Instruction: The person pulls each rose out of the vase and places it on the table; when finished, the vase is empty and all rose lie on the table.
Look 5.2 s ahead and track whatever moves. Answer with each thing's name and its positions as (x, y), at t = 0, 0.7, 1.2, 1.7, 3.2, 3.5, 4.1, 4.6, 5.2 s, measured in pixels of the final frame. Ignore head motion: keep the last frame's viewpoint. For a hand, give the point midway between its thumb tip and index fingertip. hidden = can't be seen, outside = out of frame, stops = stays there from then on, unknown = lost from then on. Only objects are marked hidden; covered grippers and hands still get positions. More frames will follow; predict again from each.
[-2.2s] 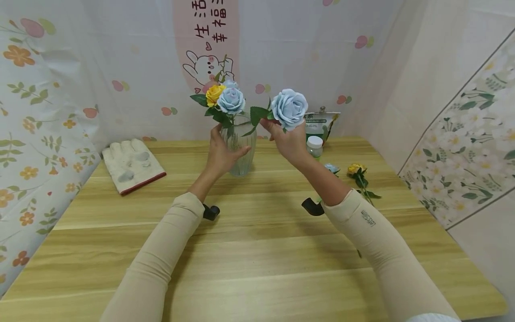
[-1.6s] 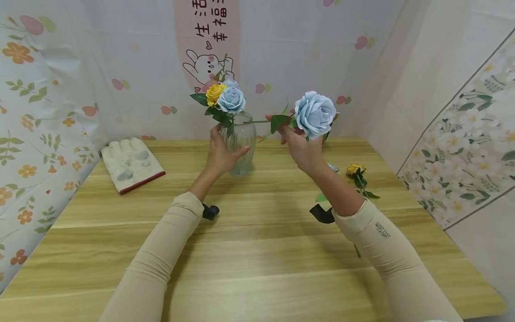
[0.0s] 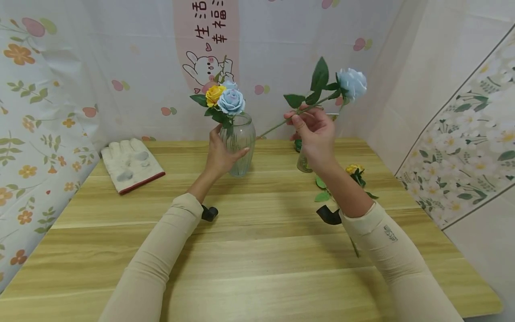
light blue rose: (351, 85) (284, 98) (280, 126) (296, 149) (303, 175) (294, 176) stops
right hand: (298, 112) (284, 143) (293, 163) (305, 182) (317, 204) (316, 198) (278, 162) (247, 127) (238, 123)

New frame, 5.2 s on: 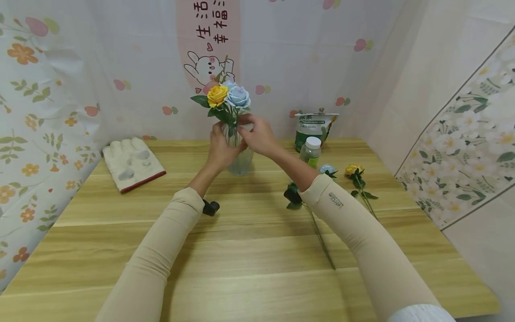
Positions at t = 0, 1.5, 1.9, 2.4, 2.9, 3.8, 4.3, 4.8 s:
light blue rose: (238, 98) (252, 102) (262, 118) (295, 107) (325, 115) (313, 103) (280, 125) (263, 150)
right hand: (239, 123) (246, 114) (253, 118) (271, 114) (286, 114) (288, 147) (276, 167) (271, 183)

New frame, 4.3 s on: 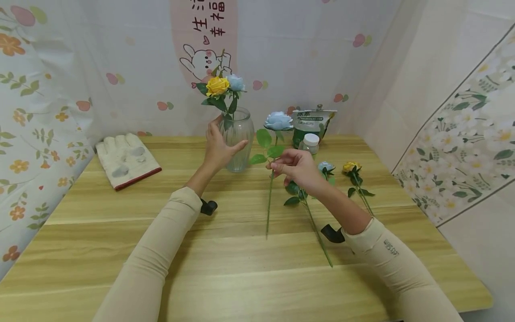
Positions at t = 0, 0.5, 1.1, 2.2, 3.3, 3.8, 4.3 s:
light blue rose: (278, 122) (261, 148) (267, 160) (275, 173) stops
right hand: (274, 165) (269, 180) (276, 189) (283, 201) (263, 163) (245, 126) (229, 115)

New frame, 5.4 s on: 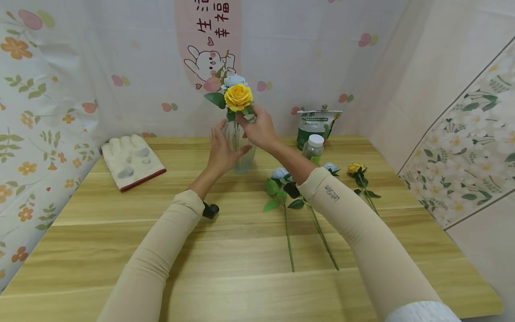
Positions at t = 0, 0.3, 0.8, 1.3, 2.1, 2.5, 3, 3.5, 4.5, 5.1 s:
yellow rose: (238, 98) (246, 94) (248, 93) (250, 95) (258, 87) (260, 91) (257, 96) (261, 97) (255, 98) (245, 94)
left hand: (240, 132) (240, 133) (240, 133) (241, 133) (241, 135) (243, 122) (246, 121) stops
right hand: (239, 111) (242, 109) (243, 114) (243, 111) (246, 110) (244, 107) (244, 115) (251, 112) (250, 115) (249, 118)

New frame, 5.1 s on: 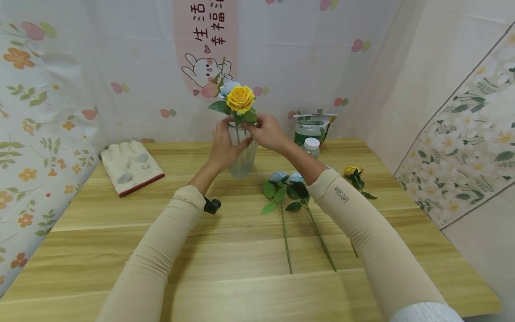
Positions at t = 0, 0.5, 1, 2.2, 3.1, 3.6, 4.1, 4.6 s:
yellow rose: (241, 99) (238, 98) (237, 98) (258, 97) (273, 91) (305, 90) (314, 97) (268, 133)
right hand: (245, 122) (246, 122) (248, 118) (246, 116) (255, 112) (268, 109) (271, 134) (259, 179)

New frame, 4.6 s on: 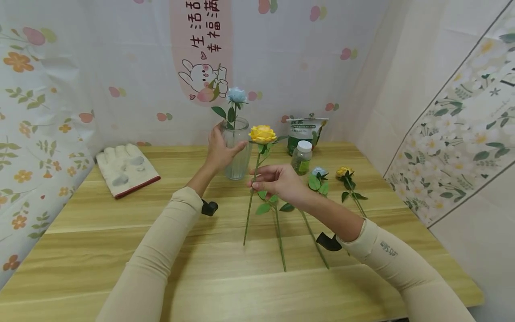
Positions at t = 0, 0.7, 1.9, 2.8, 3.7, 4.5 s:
yellow rose: (262, 135) (248, 172) (226, 188) stops
light blue rose: (237, 96) (237, 96) (237, 96) (224, 96) (241, 104) (265, 103)
right hand: (253, 179) (253, 205) (247, 120) (228, 121) (238, 123) (251, 110)

